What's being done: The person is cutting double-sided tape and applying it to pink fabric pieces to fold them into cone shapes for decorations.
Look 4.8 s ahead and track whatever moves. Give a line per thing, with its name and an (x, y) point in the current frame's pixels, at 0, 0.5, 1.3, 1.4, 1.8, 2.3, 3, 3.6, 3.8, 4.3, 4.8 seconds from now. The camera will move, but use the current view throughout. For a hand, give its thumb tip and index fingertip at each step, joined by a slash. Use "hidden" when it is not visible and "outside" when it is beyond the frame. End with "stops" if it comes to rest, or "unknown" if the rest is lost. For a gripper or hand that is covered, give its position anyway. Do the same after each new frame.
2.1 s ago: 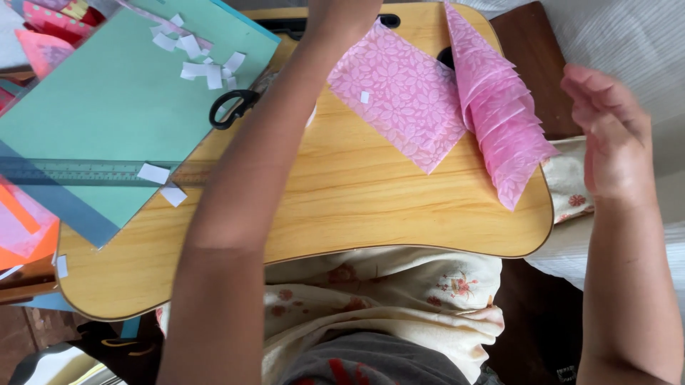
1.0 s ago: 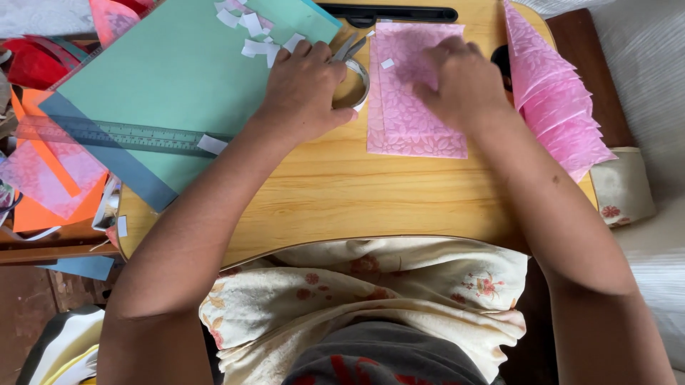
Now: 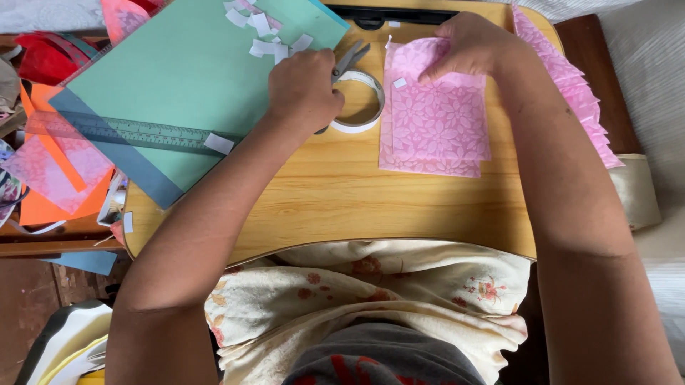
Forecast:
black-handled scissors: (342, 64) (279, 32) (221, 21) (244, 27) (198, 65) (257, 28) (267, 32) (249, 29) (225, 57) stops
white double-sided tape roll: (354, 102) (308, 59) (253, 58) (257, 60) (260, 58) (266, 57) (287, 72) (307, 78) (308, 78) (382, 91) (382, 120)
pink floral fabric sheet: (440, 102) (448, 27) (371, 96) (371, 98) (375, 89) (379, 116) stops
pink floral fabric sheet: (426, 123) (432, 46) (337, 133) (313, 123) stops
left hand: (328, 93)/(325, 77) (264, 53)/(265, 48) (222, 31)/(217, 34) (239, 37)/(230, 42) (303, 26)/(284, 34) (270, 81)/(257, 79) (252, 61)/(255, 58) (263, 35)/(247, 49) (288, 55)/(274, 56) (356, 92)/(359, 79) (375, 95)/(369, 94)
right hand: (422, 84)/(432, 67) (463, 9)/(458, 12) (396, 80)/(394, 55) (397, 73)/(401, 63) (426, 57)/(430, 50) (402, 93)/(402, 60) (388, 129)/(384, 107) (386, 128)/(382, 103) (385, 127)/(381, 103) (391, 134)/(403, 53) (383, 145)/(385, 80)

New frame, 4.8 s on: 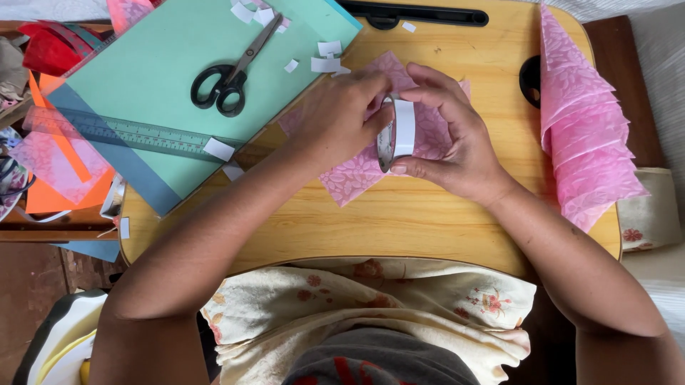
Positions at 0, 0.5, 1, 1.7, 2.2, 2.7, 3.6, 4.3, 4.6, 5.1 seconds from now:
black-handled scissors: (237, 71) (237, 71) (244, 62) (231, 42) (307, 111) (331, 125) (225, 42) (285, 37) (286, 33) (300, 48)
white double-sided tape roll: (396, 134) (398, 140) (401, 131) (392, 136) (392, 140) (384, 145) (322, 80) (322, 64) (315, 62) (326, 70)
small white piece of tape: hidden hidden (423, 84) (405, 86) (405, 89) (394, 99) (332, 33) (352, 12) (356, 21) (362, 35)
left hand: (389, 106)/(384, 105) (387, 122)/(391, 119) (228, 86)/(230, 59) (191, 65)/(219, 34) (280, 116)/(323, 94) (292, 126)/(352, 109) (212, 83)/(245, 29) (271, 64)/(262, 42) (282, 63)/(270, 27) (269, 78)/(271, 74)
right hand: (395, 166)/(402, 95) (400, 159)/(409, 100) (409, 130)/(427, 73) (397, 150)/(409, 75) (399, 156)/(410, 77) (392, 168)/(395, 86) (323, 94)/outside (330, 96)/(353, 5) (314, 96)/outside (362, 80)/(361, 23)

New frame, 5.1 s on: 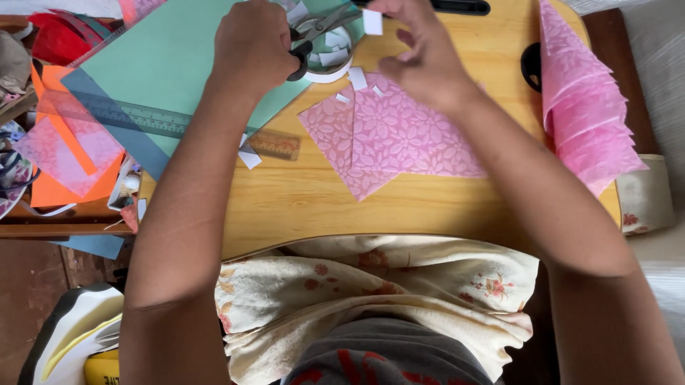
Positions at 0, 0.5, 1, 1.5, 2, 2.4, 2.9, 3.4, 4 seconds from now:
black-handled scissors: (308, 37) (312, 54) stops
pink floral fabric sheet: (410, 128) (410, 128) (410, 128) (410, 128) (520, 156) (490, 126) (389, 113) (423, 125) (404, 103)
small white piece of tape: (372, 21) (454, 92) (486, 107) (495, 90) (503, 56) hidden hidden hidden (437, 116)
left hand: (277, 67)/(279, 63) (360, 48)/(363, 50) (473, 90)/(477, 101) (491, 78)/(488, 87) (490, 118)/(480, 54) (400, 66)/(396, 56) (348, 60)/(338, 58) (446, 51)/(442, 56) (438, 100)/(426, 114)
right hand: (372, 66)/(372, 9) (478, 120)/(458, 80) (495, 149)/(496, 93) (503, 151)/(499, 112) (493, 139)/(487, 135) (512, 114)/(529, 98) (451, 121)/(442, 109) (427, 149)/(477, 60) (423, 153)/(477, 61)

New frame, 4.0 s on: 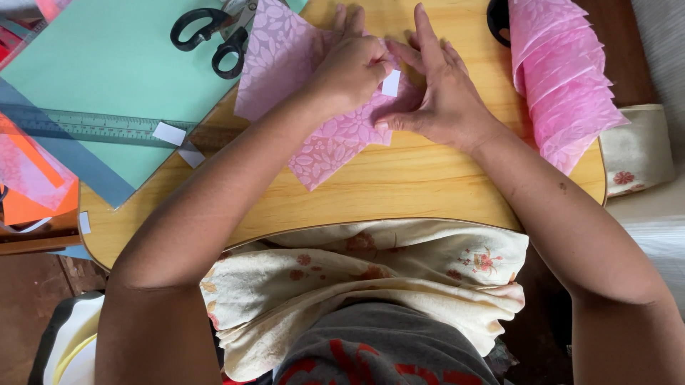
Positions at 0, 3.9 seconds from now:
left hand: (390, 64)/(378, 81) (393, 72)/(389, 73)
right hand: (378, 126)/(423, 11) (387, 170)/(393, 103)

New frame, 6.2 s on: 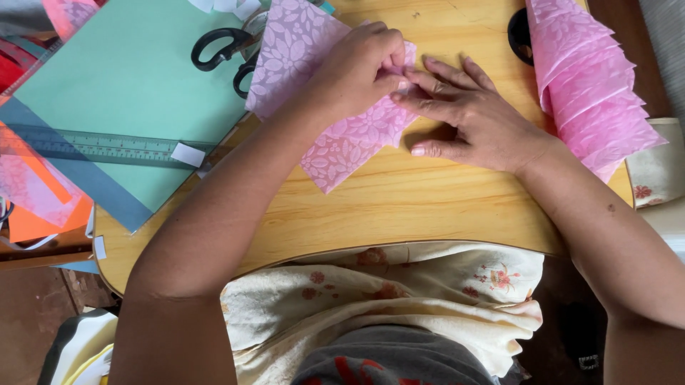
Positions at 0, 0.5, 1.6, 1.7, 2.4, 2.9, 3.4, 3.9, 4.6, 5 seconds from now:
pink floral fabric sheet: (312, 64) (311, 65) (308, 59) (309, 59) (314, 60) (313, 60) (312, 59) (309, 60) (312, 59) (331, 73)
left hand: (397, 77)/(394, 74) (405, 70)/(393, 71) (396, 69)/(397, 68) (395, 73)/(399, 67) (389, 50)/(396, 56) (395, 64)/(398, 59) (399, 82)/(398, 63) (393, 88)/(398, 65) (398, 67)/(395, 64) (389, 39)/(386, 42)
right hand: (417, 152)/(396, 102) (416, 157)/(393, 107) (409, 158)/(394, 102) (408, 158)/(396, 103) (411, 160)/(393, 92) (415, 159)/(391, 93) (414, 159)/(391, 95) (413, 149)/(395, 82) (412, 160)/(391, 90) (414, 156)/(395, 88)

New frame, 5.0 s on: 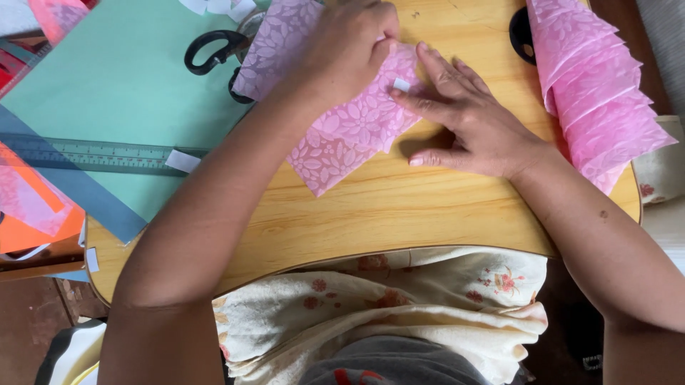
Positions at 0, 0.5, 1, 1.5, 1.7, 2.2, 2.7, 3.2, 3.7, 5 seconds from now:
pink floral fabric sheet: (326, 77) (355, 79) (381, 93) (382, 87) (375, 81) (368, 80) (369, 85) (369, 87) (369, 88) (362, 83)
small white piece of tape: (401, 84) (417, 73) (447, 95) (453, 80) (447, 77) (443, 68) (444, 81) (441, 85) (442, 86) (435, 82)
left hand: (386, 42)/(383, 45) (360, 18)/(352, 26) (395, 38)/(384, 46) (391, 26)/(379, 40) (385, 21)/(365, 34) (429, 69)/(427, 81) (431, 65)/(428, 82) (432, 66)/(425, 84) (432, 68)/(423, 86) (425, 66)/(418, 74)
right hand: (414, 161)/(393, 92) (430, 105)/(446, 29) (441, 75)/(434, 90) (437, 88)/(427, 83) (438, 98)/(431, 88) (440, 95)/(436, 93) (440, 92)/(440, 99) stops

